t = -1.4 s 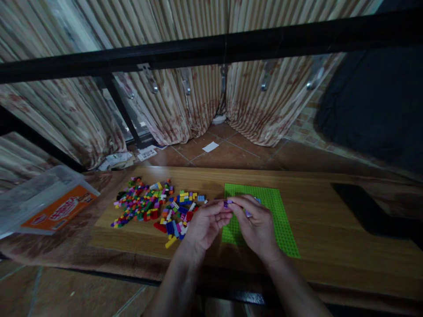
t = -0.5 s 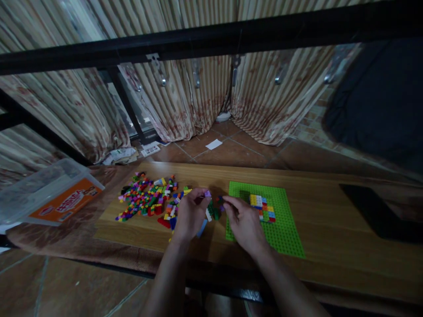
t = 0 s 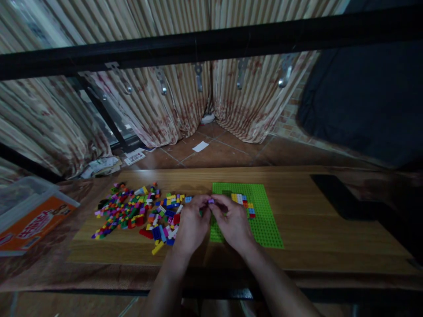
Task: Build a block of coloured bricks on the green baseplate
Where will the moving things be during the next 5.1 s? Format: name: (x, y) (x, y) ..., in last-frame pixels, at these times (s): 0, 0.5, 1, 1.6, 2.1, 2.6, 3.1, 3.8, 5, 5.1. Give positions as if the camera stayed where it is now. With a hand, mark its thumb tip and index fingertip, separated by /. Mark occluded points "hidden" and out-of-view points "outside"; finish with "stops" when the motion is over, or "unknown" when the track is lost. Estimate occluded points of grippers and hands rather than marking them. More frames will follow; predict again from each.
lilac square brick: (211, 201) (215, 201) (225, 195) (244, 196) stops
light blue square brick: (188, 200) (188, 200) (188, 200) (188, 200) (188, 200) (188, 200) (188, 200) (201, 196) (251, 195) (250, 196)
left hand: (209, 208)/(214, 201) (212, 206)/(215, 193) (186, 203)/(191, 194) (225, 215)/(227, 198) (228, 219)/(232, 203) (223, 215)/(227, 201) (177, 203)/(184, 194) (202, 200)/(202, 196) (230, 204)/(230, 201) (231, 205)/(231, 202)
right hand: (212, 205)/(207, 198) (218, 205)/(210, 199) (229, 198)/(225, 194) (246, 197)/(243, 194) (245, 198)/(242, 195) (245, 199)/(242, 196) (254, 193)/(252, 190) (257, 188)/(256, 185) (252, 200)/(251, 194) (250, 201)/(249, 195)

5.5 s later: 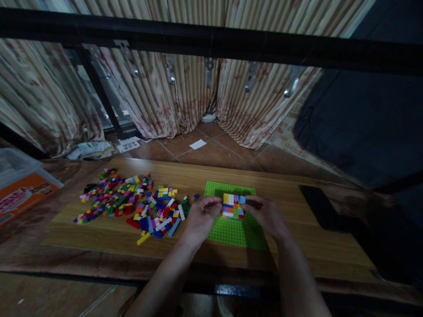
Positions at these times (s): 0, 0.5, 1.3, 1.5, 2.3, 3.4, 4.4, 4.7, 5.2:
small purple brick: (197, 208) (197, 208) (197, 208) (197, 208) (197, 208) (197, 208) hidden hidden (244, 195)
left hand: (222, 204)/(223, 202) (220, 205)/(222, 202) (219, 204)/(220, 202) (219, 204)/(220, 201) (217, 204)/(218, 201) (151, 186)/(152, 183) (136, 185)/(136, 182) (150, 186)/(149, 182) (162, 187)/(161, 183)
right hand: (243, 204)/(243, 199) (246, 197)/(243, 196) (242, 196)/(237, 198) (242, 196)/(238, 197) (242, 197)/(237, 198) (200, 212)/(195, 209) (196, 208)/(189, 208) (206, 200)/(200, 196) (242, 198)/(242, 193)

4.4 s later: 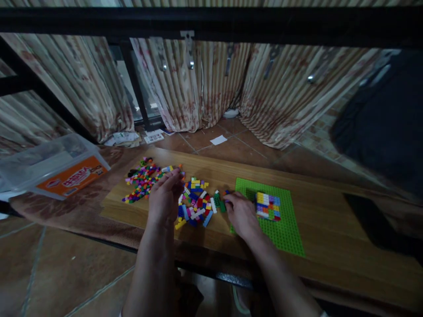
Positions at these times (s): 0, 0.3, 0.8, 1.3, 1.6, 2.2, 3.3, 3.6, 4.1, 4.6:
small purple brick: hidden hidden (282, 195) (270, 199) (271, 199) (272, 199) (271, 199) (270, 199) hidden hidden
left hand: (181, 173)/(179, 171) (193, 175)/(190, 172) (203, 178)/(200, 174) stops
right hand: (228, 202)/(220, 201) (243, 195)/(236, 191) (281, 198)/(278, 193) (274, 200)/(270, 200) (274, 201)/(270, 202) (275, 201)/(271, 201) (273, 200)/(272, 200) (273, 201)/(272, 201) (279, 194)/(277, 190) (271, 195)/(266, 193)

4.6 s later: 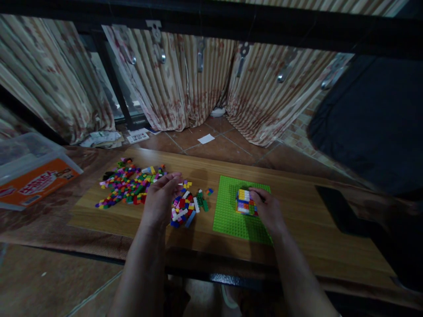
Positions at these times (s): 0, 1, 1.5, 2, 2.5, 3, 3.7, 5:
dark green brick: (206, 205) (206, 205) (206, 205) (206, 205) (206, 205) (206, 204) (216, 195) (258, 200)
left hand: (183, 177)/(180, 175) (183, 178)/(179, 174) (182, 178)/(178, 175) (167, 176)/(165, 175) (159, 176)/(158, 175) (165, 176)/(162, 174) (217, 193)/(215, 190) (241, 210)/(246, 206)
right hand: (252, 192)/(248, 190) (267, 188)/(255, 192) (238, 209)/(246, 184) (235, 209)/(237, 188) (207, 208)/(208, 198) (208, 208)/(204, 201) (218, 199)/(212, 193) (260, 205)/(257, 199)

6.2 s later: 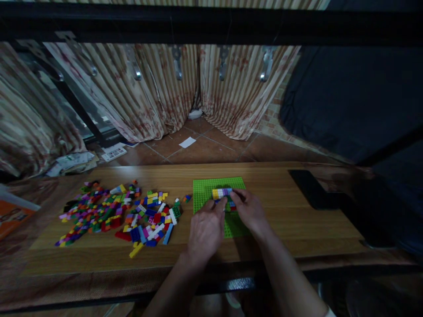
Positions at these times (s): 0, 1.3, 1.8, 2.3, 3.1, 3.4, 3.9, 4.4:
long light blue brick: (168, 233) (168, 233) (168, 233) (168, 233) (168, 233) (169, 234) (180, 215) (181, 225)
left hand: (222, 213)/(226, 198) (219, 215)/(223, 198) (161, 190)/(159, 182) (127, 195)/(129, 189) (124, 197)/(126, 191) (134, 196)/(135, 191) (176, 205)/(180, 202) (142, 201)/(145, 198)
right hand: (232, 192)/(230, 192) (234, 189)/(234, 191) (224, 190)/(221, 190) (182, 226)/(176, 225) (167, 247)/(168, 228) (166, 246)/(167, 229) (181, 215)/(180, 211) (185, 224)/(182, 223)

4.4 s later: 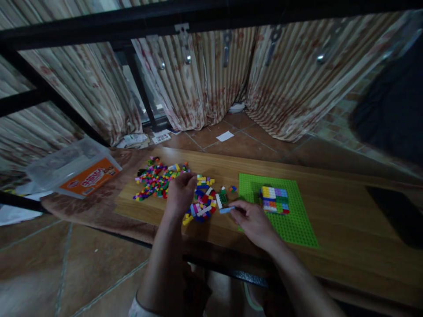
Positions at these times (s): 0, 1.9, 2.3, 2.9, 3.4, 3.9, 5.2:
long yellow brick: (188, 219) (223, 192) (232, 192) (231, 195) (222, 200) (215, 203) hidden
dark blue brick: hidden hidden hidden hidden (186, 207) (186, 207) (248, 196)
right hand: (232, 209)/(227, 208) (223, 196)/(218, 193) (234, 195)/(229, 191) (236, 197)/(232, 196) (227, 201)/(224, 200) (226, 200)/(222, 198) (246, 201)/(241, 194)

